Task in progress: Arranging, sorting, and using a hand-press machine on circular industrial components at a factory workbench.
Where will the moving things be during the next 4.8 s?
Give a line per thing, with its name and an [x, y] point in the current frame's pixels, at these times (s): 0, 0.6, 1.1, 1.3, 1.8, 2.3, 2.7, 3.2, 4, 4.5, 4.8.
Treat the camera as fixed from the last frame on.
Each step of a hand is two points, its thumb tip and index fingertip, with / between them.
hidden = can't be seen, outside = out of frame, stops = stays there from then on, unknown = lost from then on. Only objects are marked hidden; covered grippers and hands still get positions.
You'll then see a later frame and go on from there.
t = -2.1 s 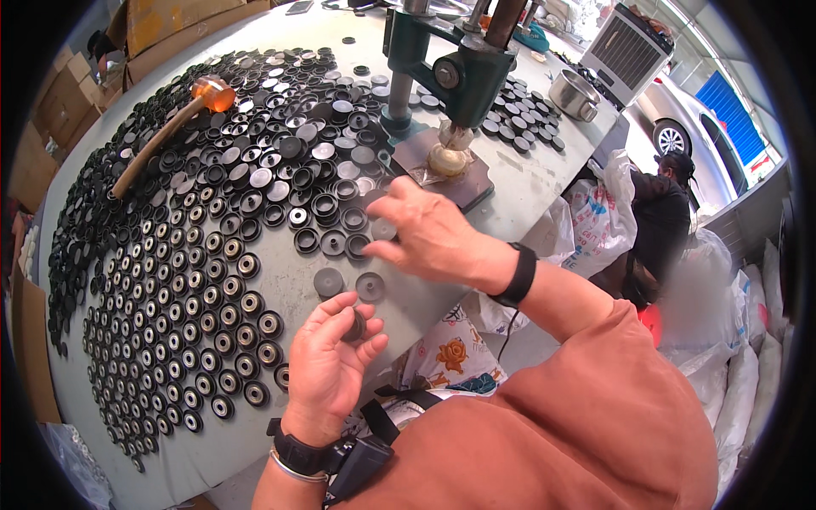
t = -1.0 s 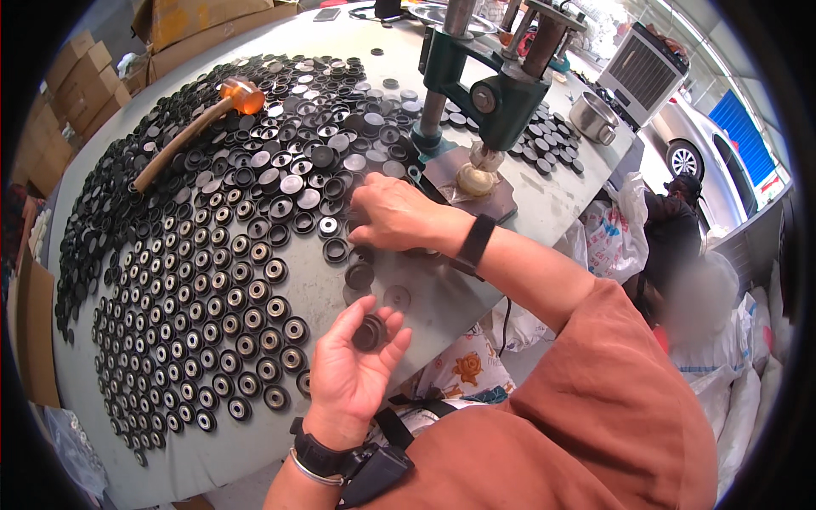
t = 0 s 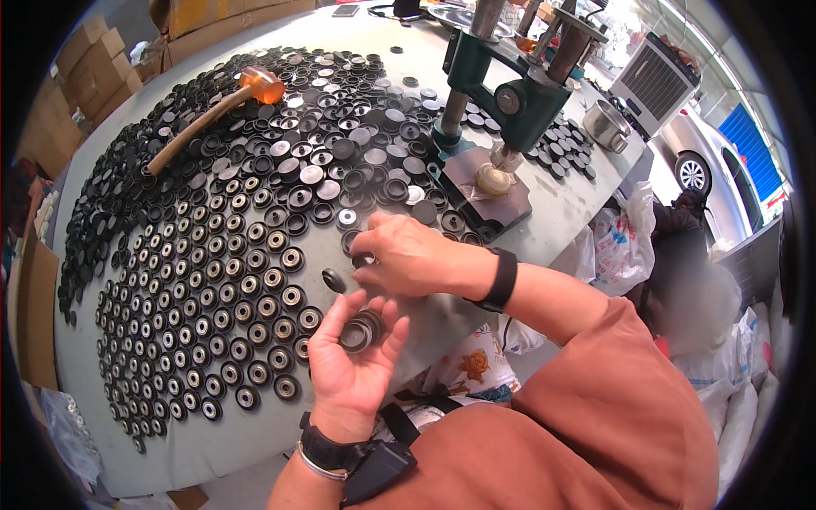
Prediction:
stack of black plastic caps: [361, 331] [339, 342] [296, 340] [160, 298] hidden hidden hidden hidden hidden hidden hidden
handful of black plastic caps: hidden hidden hidden hidden hidden hidden hidden hidden hidden [272, 422] [268, 472]
left hand: [335, 299]/[356, 296] [314, 310]/[331, 305] [273, 310]/[292, 303] [144, 272]/[145, 273] [83, 221]/[99, 227] [358, 260]/[390, 264] [354, 245]/[380, 246] [397, 242]/[412, 250] [362, 374]/[392, 362] [233, 398]/[247, 396] [189, 452]/[198, 451]
right hand: [362, 274]/[359, 248] [303, 282]/[295, 255] [288, 304]/[284, 285] [356, 236]/[354, 232] [396, 199]/[401, 178] [389, 223]/[389, 200] [351, 186]/[362, 164] [397, 191]/[397, 178] [364, 247]/[358, 242] [296, 433]/[257, 418] [201, 459]/[170, 447]

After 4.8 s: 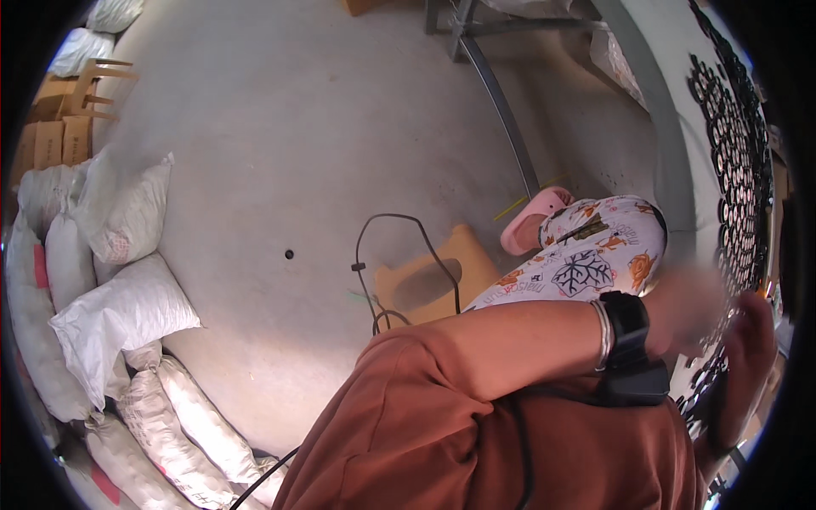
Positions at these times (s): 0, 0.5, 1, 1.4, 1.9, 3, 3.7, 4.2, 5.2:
handful of black plastic caps: [656, 359] [566, 279] [359, 362] [301, 354] hidden [296, 265] [296, 339] [423, 410] hidden
small black round cap: [289, 254] [289, 254] [289, 254] [289, 254] [289, 254] [301, 256] [319, 277] hidden hidden
left hand: [711, 272]/[711, 297] [569, 222]/[585, 241] [329, 331]/[357, 330] [293, 335]/[300, 335] [318, 327]/[323, 336] [286, 252]/[298, 250] [270, 278]/[314, 296] [384, 327]/[447, 354] [727, 239]/[706, 237]
right hand: [721, 336]/[740, 297] [673, 240]/[674, 224] [687, 221]/[681, 211] [711, 274]/[718, 258] [696, 225]/[690, 203] [535, 217]/[534, 201] [325, 298]/[299, 267] [468, 424]/[463, 408] unknown

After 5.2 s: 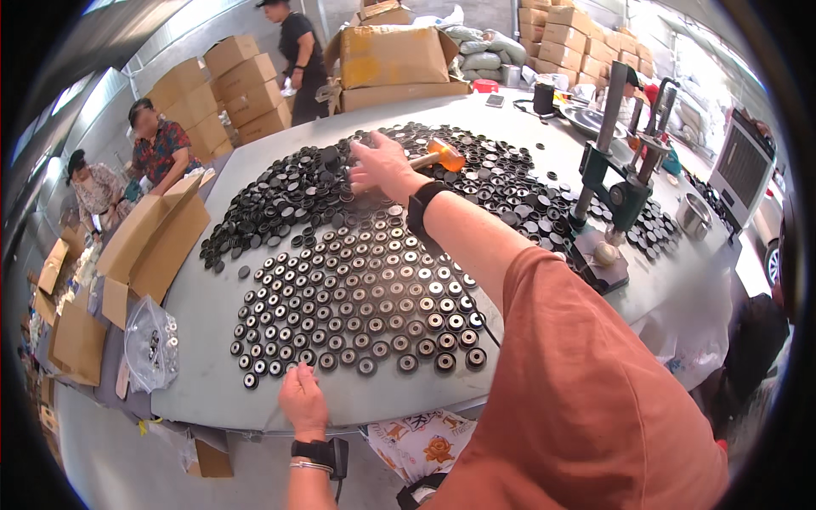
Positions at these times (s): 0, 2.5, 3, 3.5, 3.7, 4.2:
flat dark gray round cap: hidden [569, 285] [569, 285] [569, 285] [521, 296] [501, 325]
right hand: [353, 147]/[359, 143] [656, 244]/[643, 230] [668, 152]/[660, 128] [571, 282]/[569, 262] [520, 316]/[526, 297] [536, 297]/[538, 283]

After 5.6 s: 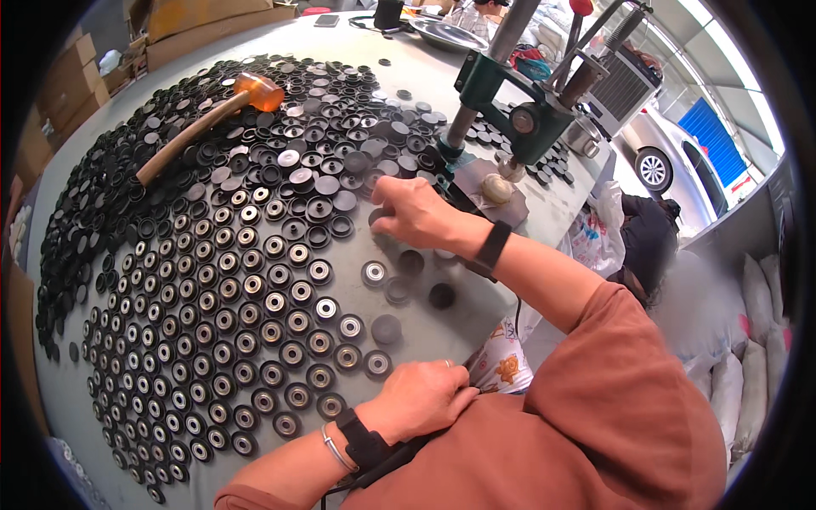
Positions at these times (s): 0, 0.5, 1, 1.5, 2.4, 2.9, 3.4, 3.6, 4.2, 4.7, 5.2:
dark gray round cap: [381, 221] [370, 276] [365, 228] [365, 228] [365, 228] [365, 228] [365, 228] [365, 228] [365, 228] [365, 228] hidden
left hand: [473, 394]/[454, 391] [474, 391]/[458, 388] [476, 391]/[461, 388] [471, 388]/[459, 383] [476, 388]/[463, 385] [475, 387]/[462, 384] [471, 388]/[461, 384] [476, 388]/[465, 384] stops
right hand: [373, 225]/[379, 208] [389, 281]/[376, 266] [386, 298]/[373, 268] [392, 233]/[394, 215] [338, 291]/[318, 271] [342, 292]/[340, 284] [380, 200]/[384, 188] [374, 187]/[378, 169] [322, 267]/[300, 259] [332, 280]/[325, 273] [321, 207]/[327, 188]

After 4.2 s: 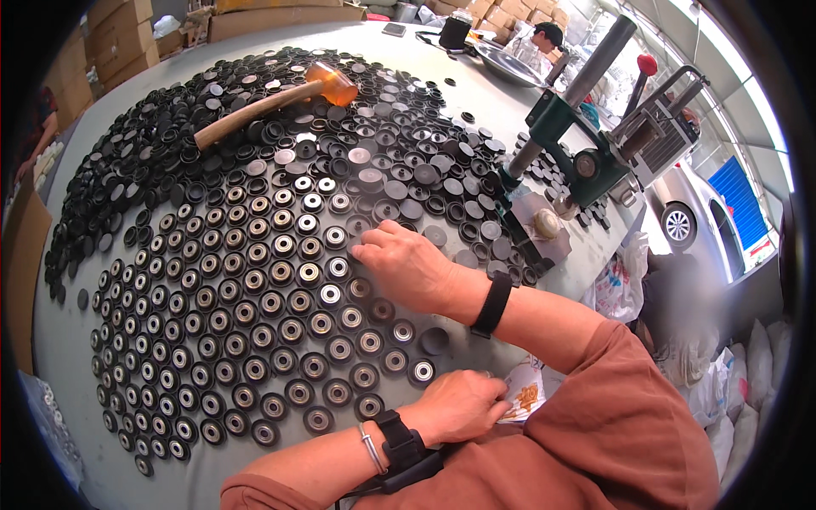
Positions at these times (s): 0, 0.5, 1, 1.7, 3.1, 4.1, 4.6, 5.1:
left hand: [508, 405]/[495, 401] [506, 404]/[495, 400] [508, 403]/[498, 398] [505, 403]/[495, 400] [507, 402]/[495, 397] [507, 403]/[495, 400] [503, 397]/[494, 390] [282, 191]/[283, 184]
right hand: [380, 268]/[360, 256] [388, 281]/[382, 273] [387, 210]/[395, 193] [353, 235]/[339, 227] [445, 280]/[427, 265] [362, 281]/[345, 268] [385, 226]/[382, 207] [348, 237]/[346, 226]

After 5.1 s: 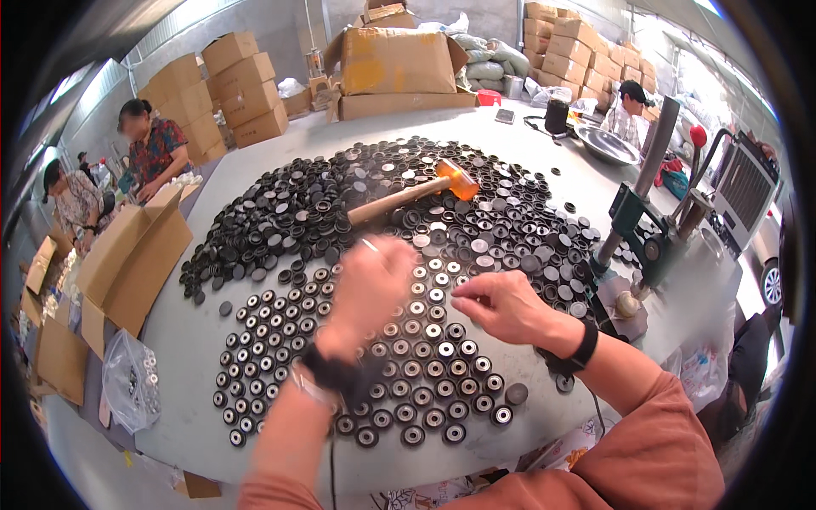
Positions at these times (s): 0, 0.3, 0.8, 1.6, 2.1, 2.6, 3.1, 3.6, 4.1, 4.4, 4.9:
orange-headed mallet with wooden handle: [416, 193] [412, 185] [422, 189] [498, 311] [496, 321] [553, 300] [521, 309] [496, 303] [495, 292] [211, 332] [374, 346]
left hand: [419, 268]/[419, 263] [349, 214]/[350, 198] [390, 225]/[372, 218] [448, 439]/[428, 456] [449, 439]/[433, 453] [452, 296]/[451, 283] [446, 320]/[433, 298] [441, 324]/[431, 306] [535, 404]/[523, 398] [251, 405]/[240, 399] [393, 478]/[381, 458]
right hand: [461, 304]/[461, 297] [510, 325]/[507, 316] [532, 307]/[529, 301] [484, 319]/[484, 280] [477, 323]/[473, 292] [550, 298]/[544, 265] [521, 309]/[515, 270] [478, 284]/[469, 262] [518, 285]/[501, 272] [538, 430]/[535, 390] [474, 399]/[473, 357]

